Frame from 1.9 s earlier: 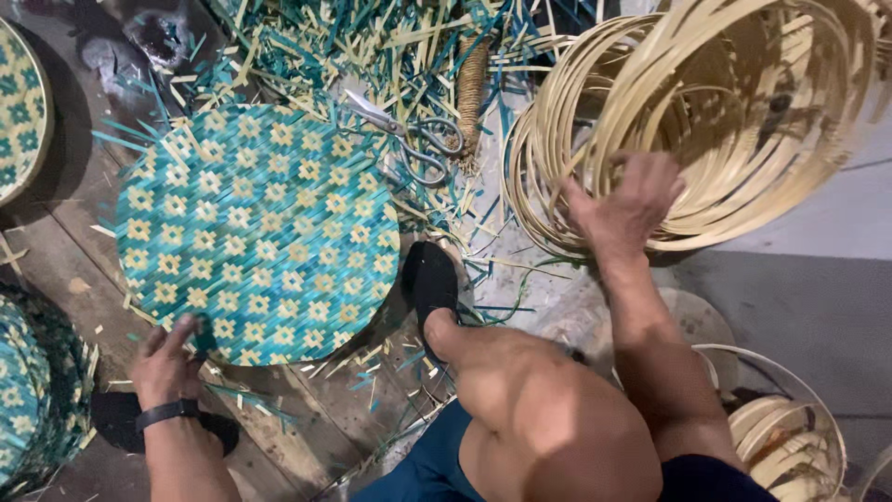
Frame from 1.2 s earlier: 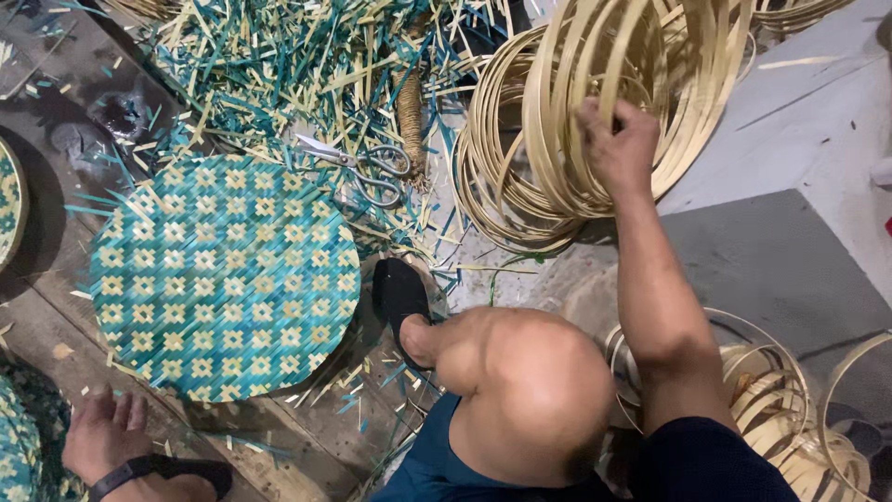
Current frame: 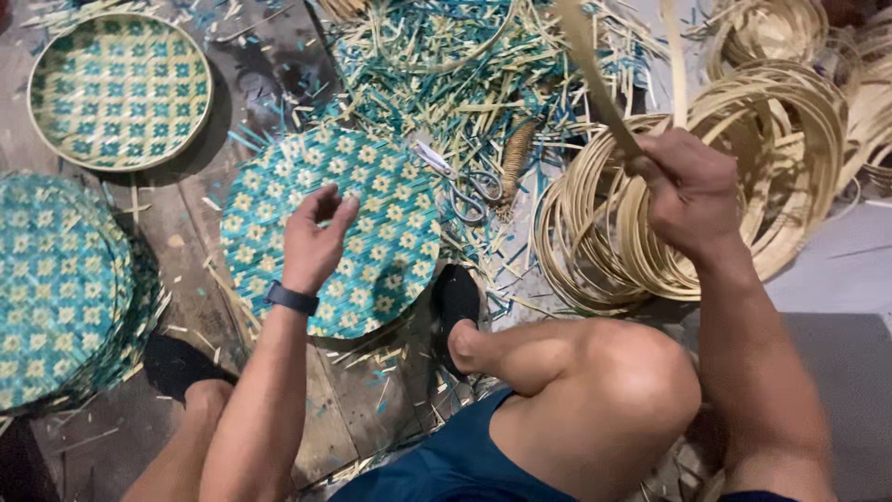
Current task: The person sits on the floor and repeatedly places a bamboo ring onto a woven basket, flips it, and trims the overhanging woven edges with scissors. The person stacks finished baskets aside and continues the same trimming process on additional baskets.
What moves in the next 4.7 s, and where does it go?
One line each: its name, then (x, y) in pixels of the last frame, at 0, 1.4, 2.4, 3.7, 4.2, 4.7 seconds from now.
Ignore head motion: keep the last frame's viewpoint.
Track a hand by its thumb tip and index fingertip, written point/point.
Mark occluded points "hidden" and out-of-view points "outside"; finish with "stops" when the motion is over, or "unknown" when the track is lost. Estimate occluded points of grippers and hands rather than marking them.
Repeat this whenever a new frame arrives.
thin bamboo ring: (623, 70) (439, 276) (331, 191) (283, 158) (340, 226) (343, 230)
left hand: (351, 203)/(335, 185) (289, 144)/(325, 216) (161, 180)/(180, 214) (152, 233)/(188, 252) (250, 267)/(242, 266) (258, 270)/(250, 274)
right hand: (644, 158)/(633, 149) (327, 206)/(357, 182) (451, 84)/(445, 129) (417, 153)/(422, 116) (422, 189)/(422, 183) (423, 200)/(425, 194)

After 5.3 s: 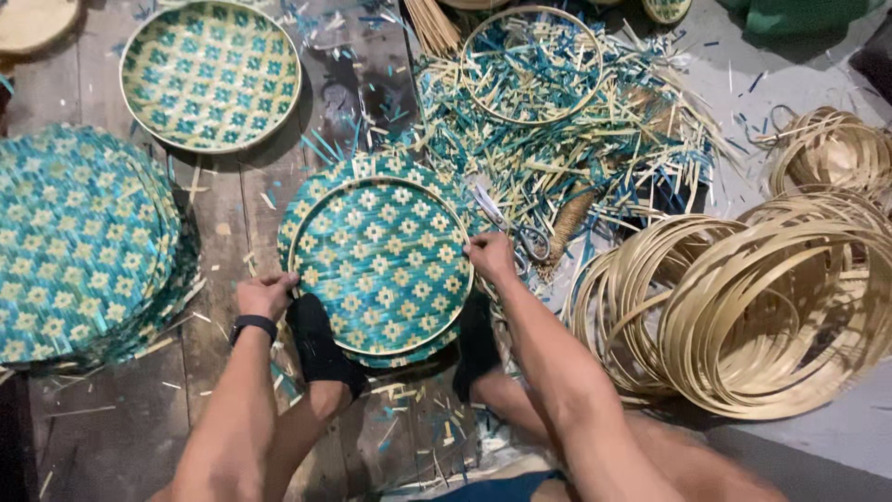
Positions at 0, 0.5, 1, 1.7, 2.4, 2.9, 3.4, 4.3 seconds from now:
round teal and cream woven mat: (376, 259) (393, 256) (399, 256) (399, 255) (399, 271) (401, 263) (399, 275) (395, 267)
thin bamboo ring: (381, 265) (395, 266) (402, 271) (399, 271) (398, 282) (399, 275) (399, 283) (390, 268)
left hand: (297, 276)/(291, 277) (362, 201)/(354, 179) (379, 190)/(380, 184) (383, 180)/(377, 193) (381, 190)/(366, 211) (323, 204)/(306, 199) (313, 240)/(321, 265) (295, 262)/(291, 278)
right hand: (467, 248)/(470, 243) (374, 357)/(371, 299) (373, 366)/(374, 318) (404, 180)/(403, 183) (453, 201)/(453, 219) (347, 189)/(363, 190) (346, 196)/(381, 201) (474, 262)/(487, 247)

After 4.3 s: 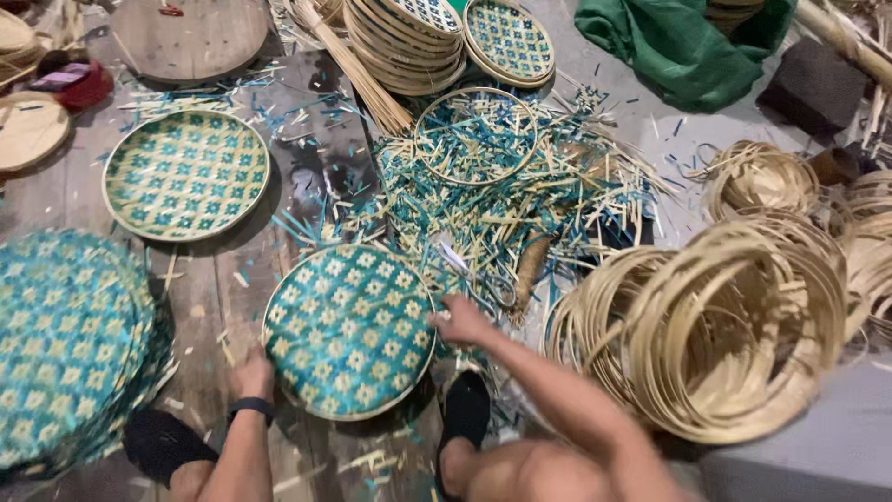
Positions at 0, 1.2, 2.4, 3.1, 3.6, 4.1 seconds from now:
metal scissors: (477, 279) (477, 279) (458, 295) (441, 318) (446, 309) (431, 304)
left hand: (257, 338)/(254, 354) (290, 345)/(260, 338) (411, 341)/(366, 307) (398, 368)/(386, 317) (393, 385)/(394, 331) (374, 404)/(397, 346)
right hand: (426, 316)/(438, 301) (402, 323)/(413, 285) (473, 321)/(483, 306) (460, 332)/(468, 322) (456, 314)/(463, 305) (443, 312)/(450, 297)

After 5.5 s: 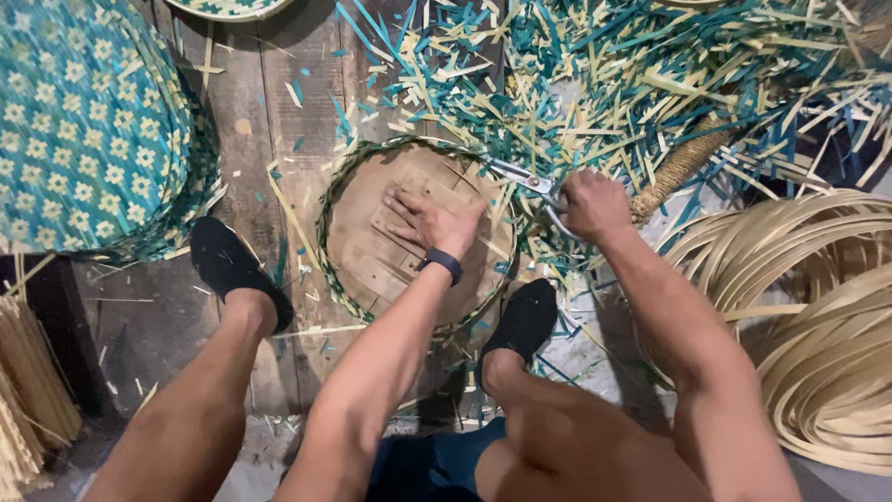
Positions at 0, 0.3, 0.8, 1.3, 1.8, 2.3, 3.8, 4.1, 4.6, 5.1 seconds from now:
metal scissors: (541, 188) (512, 177) (523, 174) (554, 204) (505, 181) (493, 175) (525, 179) (496, 167) (496, 167) (504, 177)
left hand: (481, 200)/(389, 193) (485, 208)/(393, 191) (495, 240)/(416, 184) (496, 251)/(427, 190) (493, 264)/(433, 192) (473, 291)/(439, 206) (441, 299)/(446, 265) (448, 167)/(366, 197) (471, 201)/(379, 179) (480, 237)/(405, 179)
right hand: (555, 206)/(570, 189) (536, 187)/(547, 170) (534, 186)/(548, 176) (551, 222)/(580, 197) (518, 207)/(539, 185) (518, 193)/(530, 169) (541, 195)/(555, 183) (517, 184)/(538, 166) (526, 185)/(536, 165) (519, 194)/(541, 176)

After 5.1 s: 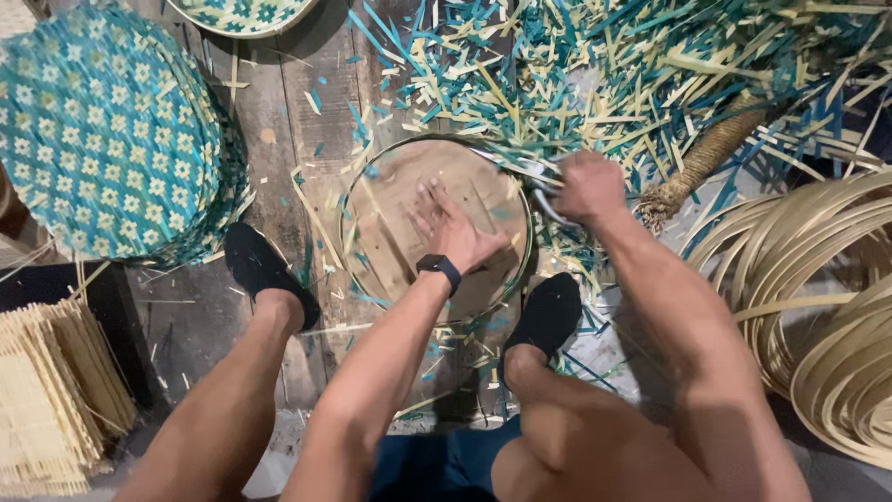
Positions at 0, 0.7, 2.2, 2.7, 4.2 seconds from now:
round teal and cream woven mat: (438, 229) (435, 220) (445, 227) (447, 233) (421, 153)
thin bamboo ring: (438, 229) (435, 220) (445, 227) (447, 233) (421, 153)
round wooden mold with cleats: (438, 229) (435, 220) (446, 227) (448, 233) (432, 156)
metal scissors: (535, 172) (540, 167) (636, 147) stops
left hand: (507, 233)/(430, 178) (498, 272)/(458, 182) (477, 131)/(460, 129) (402, 150)/(390, 149) (394, 255)/(380, 227)
right hand: (548, 189)/(572, 168) (551, 189)/(574, 162) (525, 237)/(537, 237) (536, 254)/(545, 249) (473, 200)/(505, 149)

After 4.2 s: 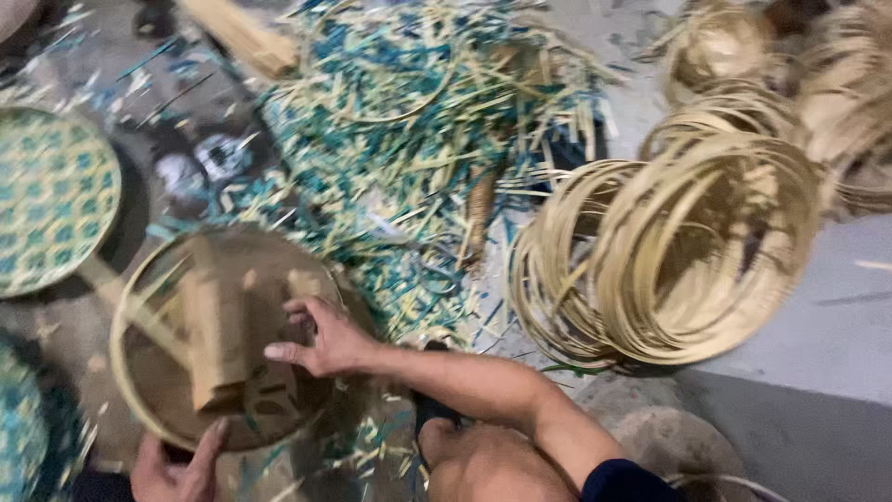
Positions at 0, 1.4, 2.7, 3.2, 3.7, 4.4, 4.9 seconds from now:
round teal and cream woven mat: (223, 342) (257, 348) outside (2, 223) (39, 252) stops
thin bamboo ring: (223, 342) (257, 348) outside (2, 223) (39, 252) stops
round wooden mold with cleats: (230, 339) hidden (274, 333) stops
round teal and cream woven mat: (14, 425) (14, 425) (14, 425) (14, 425) outside outside outside
left hand: (233, 441)/(211, 424) (137, 367)/(158, 373) (100, 277)/(97, 251) (96, 286)/(56, 253) (26, 464)/(10, 474) outside/(43, 488) outside
right hand: (281, 355)/(296, 308) (388, 348)/(383, 369) (397, 371)/(395, 374) (387, 364)/(388, 365) (389, 365)/(390, 361) (390, 369)/(393, 366) (389, 357)/(391, 353)

